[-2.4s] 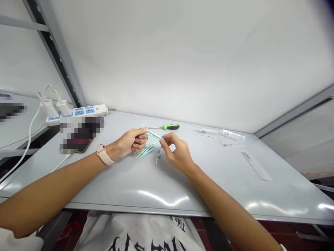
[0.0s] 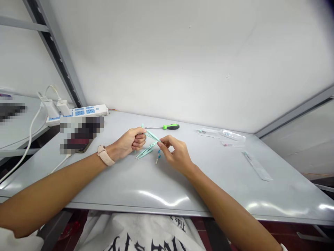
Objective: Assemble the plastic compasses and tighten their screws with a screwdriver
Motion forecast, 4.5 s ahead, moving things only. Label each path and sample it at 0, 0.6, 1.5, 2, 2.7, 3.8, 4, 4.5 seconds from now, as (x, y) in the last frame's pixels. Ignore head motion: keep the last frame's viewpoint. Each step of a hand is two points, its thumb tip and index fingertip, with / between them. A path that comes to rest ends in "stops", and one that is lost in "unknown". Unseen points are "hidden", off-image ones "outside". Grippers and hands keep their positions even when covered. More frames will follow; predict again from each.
mint green plastic compass: (148, 133) (148, 133) (149, 133) (149, 133) (154, 130) (147, 140) (146, 144) (144, 145)
left hand: (148, 131)/(135, 137) (148, 131)/(135, 137) (148, 131)/(135, 138) (150, 131)/(136, 138) (154, 135)/(152, 141) (150, 143)/(141, 150) (149, 144)/(144, 147) (146, 141)/(141, 145)
right hand: (160, 143)/(160, 147) (162, 140)/(159, 149) (161, 142)/(159, 148) (162, 142)/(159, 150) (169, 135)/(165, 142) (161, 141)/(161, 151) (160, 142)/(162, 151) (153, 162)/(159, 152)

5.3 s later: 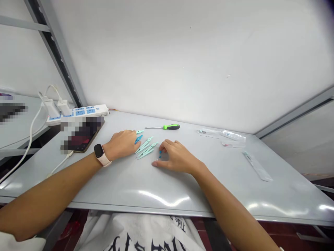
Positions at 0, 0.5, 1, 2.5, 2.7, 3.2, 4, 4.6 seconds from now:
blue plastic compass: (138, 139) (139, 135) (149, 142) (150, 144) stops
clear pencil insert with blue end: (159, 154) (157, 149) (158, 143) (162, 139) (161, 139) (159, 142) hidden hidden
left hand: (140, 141)/(134, 143) (141, 137)/(136, 139) (158, 139)/(157, 139) (160, 139)/(154, 139) (161, 142)/(155, 141) stops
right hand: (154, 164)/(160, 154) (152, 156)/(159, 146) (153, 152)/(160, 141) (166, 135)/(168, 135) (164, 136)/(166, 136) (163, 138)/(160, 140) (157, 145)/(157, 148) (156, 145)/(157, 148)

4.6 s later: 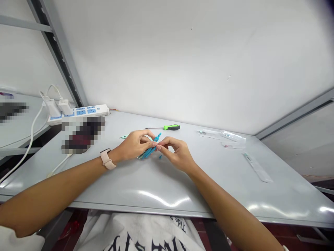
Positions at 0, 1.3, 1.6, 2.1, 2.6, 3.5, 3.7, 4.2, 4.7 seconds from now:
blue plastic compass: (152, 146) (152, 146) (152, 145) (153, 141) (152, 137) (144, 133) (141, 131) (144, 133) (146, 134)
small blue tip cap: (160, 158) (160, 158) (160, 158) (160, 158) (160, 158) (160, 158) (161, 153) (163, 141) (160, 141)
left hand: (160, 144)/(155, 142) (161, 143)/(154, 142) (160, 142)/(153, 140) (160, 141)/(152, 136) (156, 132)/(151, 132) (147, 127)/(141, 138) (143, 123)/(138, 135) (147, 126)/(142, 138) (149, 126)/(144, 140)
right hand: (157, 145)/(158, 149) (154, 149)/(158, 150) (156, 147)/(156, 148) (155, 148)/(158, 153) (157, 147)/(159, 152) (161, 145)/(163, 153) (159, 156)/(167, 161) (162, 140)/(164, 145) (160, 142)/(160, 144)

